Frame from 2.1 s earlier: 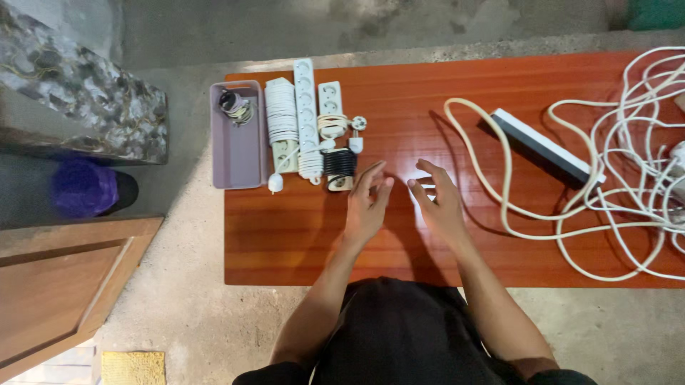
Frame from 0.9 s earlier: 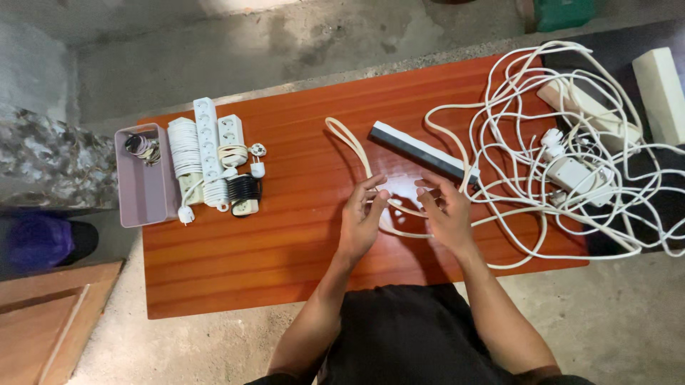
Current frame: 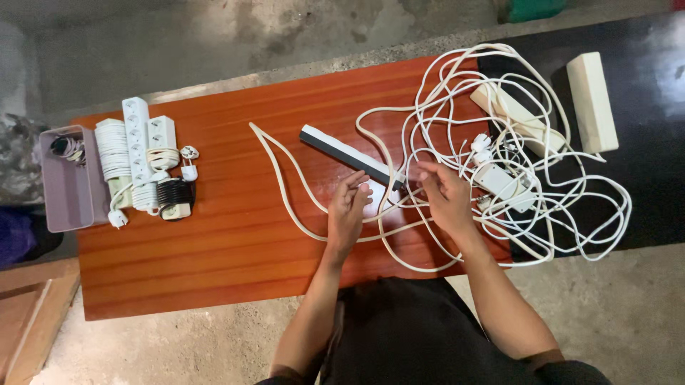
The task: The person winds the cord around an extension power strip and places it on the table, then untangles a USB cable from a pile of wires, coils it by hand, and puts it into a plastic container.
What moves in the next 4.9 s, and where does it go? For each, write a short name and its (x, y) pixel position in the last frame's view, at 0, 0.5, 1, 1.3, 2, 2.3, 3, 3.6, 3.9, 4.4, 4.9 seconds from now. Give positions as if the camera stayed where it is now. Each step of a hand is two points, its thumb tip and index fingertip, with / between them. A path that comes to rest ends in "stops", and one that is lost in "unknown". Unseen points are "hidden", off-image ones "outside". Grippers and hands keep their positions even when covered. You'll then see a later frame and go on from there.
white power strip with red switch and cord: (504, 187) (504, 187) (504, 187) (504, 187) (504, 187) (483, 183) (491, 187) (559, 140) (571, 155) (650, 175) outside
left hand: (365, 186)/(363, 173) (401, 186)/(401, 173) (476, 177)/(471, 167) (475, 174)/(468, 165) (474, 172)/(473, 160) (475, 183)/(465, 166) (482, 189)/(468, 166) (541, 154)/(541, 123) (586, 190)/(622, 164) (616, 184)/(613, 160) (568, 153)/(567, 135)
right hand: (422, 174)/(418, 165) (449, 186)/(447, 178) (540, 171)/(535, 163) (508, 185)/(511, 175) (485, 207)/(482, 199) (488, 209)/(483, 201) (511, 188)/(506, 181) (538, 148)/(515, 151) (566, 125)/(521, 138) (646, 164)/(575, 130) outside

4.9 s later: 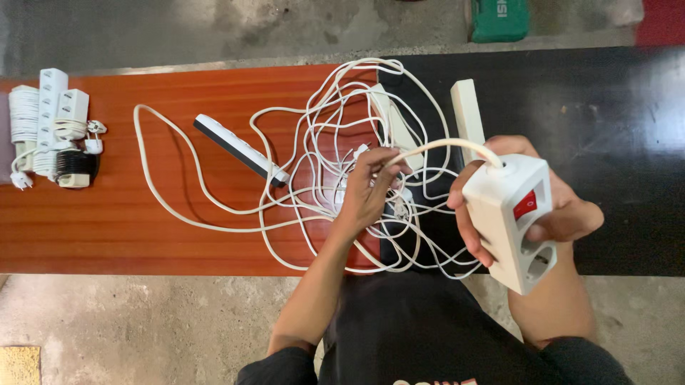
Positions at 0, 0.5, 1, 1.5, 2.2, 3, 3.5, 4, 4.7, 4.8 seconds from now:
white power strip with red switch and cord: (512, 221) (466, 191) (468, 186) (462, 175) (449, 176) (417, 211) (421, 213) (434, 199) stops
left hand: (395, 169)/(398, 152) (381, 165)/(398, 144) (369, 187)/(397, 173) (361, 173)/(364, 157) (360, 175)/(370, 166) (417, 203)/(424, 190) (419, 182)/(425, 178) (405, 180)/(422, 162) (415, 204)/(407, 176) (416, 203)/(405, 181)
right hand: (546, 232)/(481, 151) (464, 208)/(450, 133) (458, 195)/(468, 117) (453, 180)/(456, 137) (436, 180)/(442, 136) (411, 227)/(405, 201) (415, 247)/(409, 214) (418, 220)/(413, 177) (422, 210)/(429, 152) (422, 210)/(426, 157)

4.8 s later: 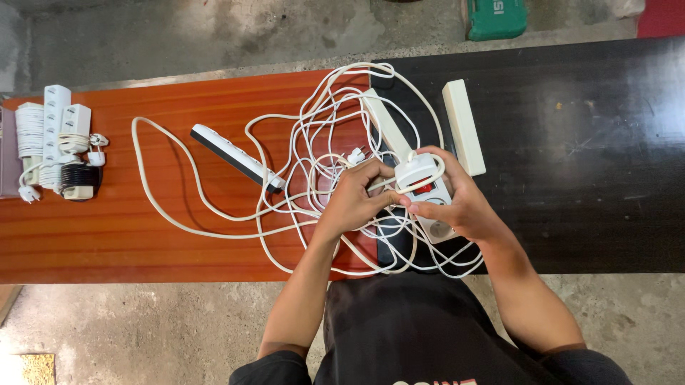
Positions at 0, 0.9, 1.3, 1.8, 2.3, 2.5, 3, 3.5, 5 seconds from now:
white power strip with red switch and cord: (425, 195) (430, 191) (426, 184) (419, 179) (413, 189) (418, 197) (419, 181) (404, 167) (422, 197)
left hand: (408, 202)/(396, 180) (399, 192)/(371, 188) (397, 186)/(389, 181) (422, 201)/(391, 176) (401, 195)/(390, 164) (399, 201)/(395, 167) (386, 181)/(383, 180) (402, 180)/(387, 162) (406, 192)/(399, 181)
right hand: (413, 208)/(417, 156) (415, 202)/(420, 152) (409, 197)/(422, 159) (409, 184)/(436, 150) (404, 217)/(415, 155) (414, 220)/(406, 164) (400, 201)/(414, 151) (404, 179)/(428, 138) (424, 177)/(408, 156)

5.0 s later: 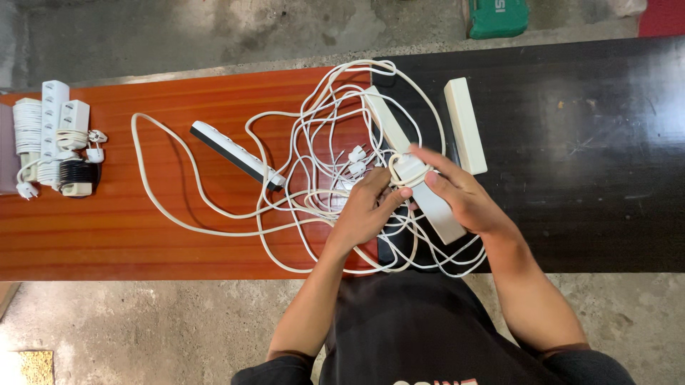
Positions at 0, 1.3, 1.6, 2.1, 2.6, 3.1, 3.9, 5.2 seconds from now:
white power strip with red switch and cord: (427, 196) (421, 169) (425, 164) (411, 187) (408, 220) (412, 235) (439, 199) (564, 140)
left hand: (411, 191)/(403, 180) (392, 181)/(378, 183) (382, 184)/(380, 178) (381, 189)/(381, 183) (388, 203)/(395, 196) (392, 204)/(395, 203) (407, 183)/(404, 156) (312, 139)/(314, 137)
right hand: (429, 176)/(413, 154) (412, 185)/(429, 137) (417, 185)/(436, 136) (413, 211)/(410, 159) (421, 243)/(397, 202) (425, 264)/(404, 205) (461, 221)/(434, 174) (577, 164)/(563, 116)

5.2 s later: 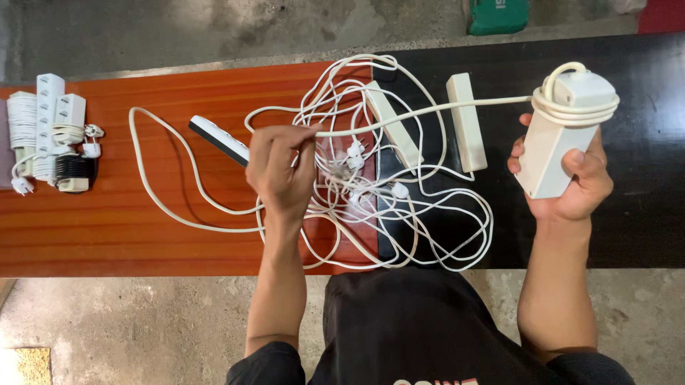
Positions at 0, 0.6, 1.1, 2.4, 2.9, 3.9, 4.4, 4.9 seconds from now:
white power strip with red switch and cord: (561, 134) (541, 138) (508, 148) (410, 186) (411, 186) (408, 186) (403, 189) (386, 188)
left hand: (307, 132)/(309, 130) (293, 128)/(296, 126) (312, 157)/(312, 151) (411, 176)/(411, 159) (415, 176)/(415, 160) (419, 191)/(373, 130) (386, 193)/(387, 171) (363, 184)/(356, 189)
right hand: (573, 158)/(560, 110) (552, 156)/(540, 108) (515, 171)/(504, 116) (432, 163)/(421, 146) (430, 155)/(438, 144) (420, 178)/(413, 157) (414, 176)/(405, 162) (388, 179)/(392, 160)

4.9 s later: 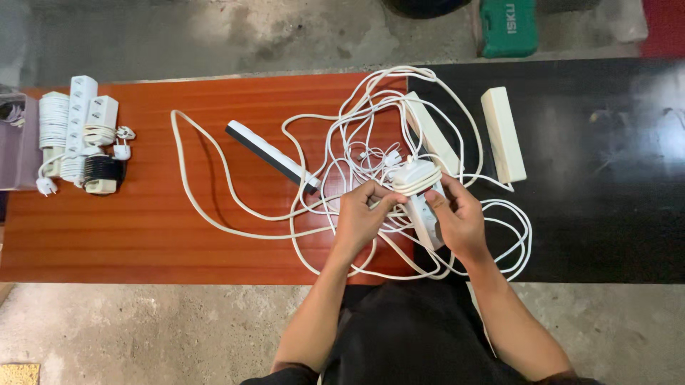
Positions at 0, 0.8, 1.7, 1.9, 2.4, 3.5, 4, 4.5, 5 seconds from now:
white power strip with red switch and cord: (424, 201) (433, 184) (381, 231) (385, 227) (391, 211) (403, 200) (398, 196) (391, 196) (403, 217)
left hand: (402, 197)/(393, 201) (378, 208)/(380, 199) (383, 196)/(392, 192) (390, 191)/(397, 189) (390, 205)/(393, 186) (391, 214)/(393, 198) (382, 204)/(385, 194) (385, 204)/(386, 187) (393, 225)/(396, 194)
right hand: (428, 193)/(429, 174) (428, 181)/(447, 164) (376, 256)/(379, 204) (377, 270)/(384, 207) (383, 235)/(397, 192) (392, 222)/(418, 191) (388, 218)/(413, 188) (392, 217)/(404, 196) (416, 216)/(398, 196)

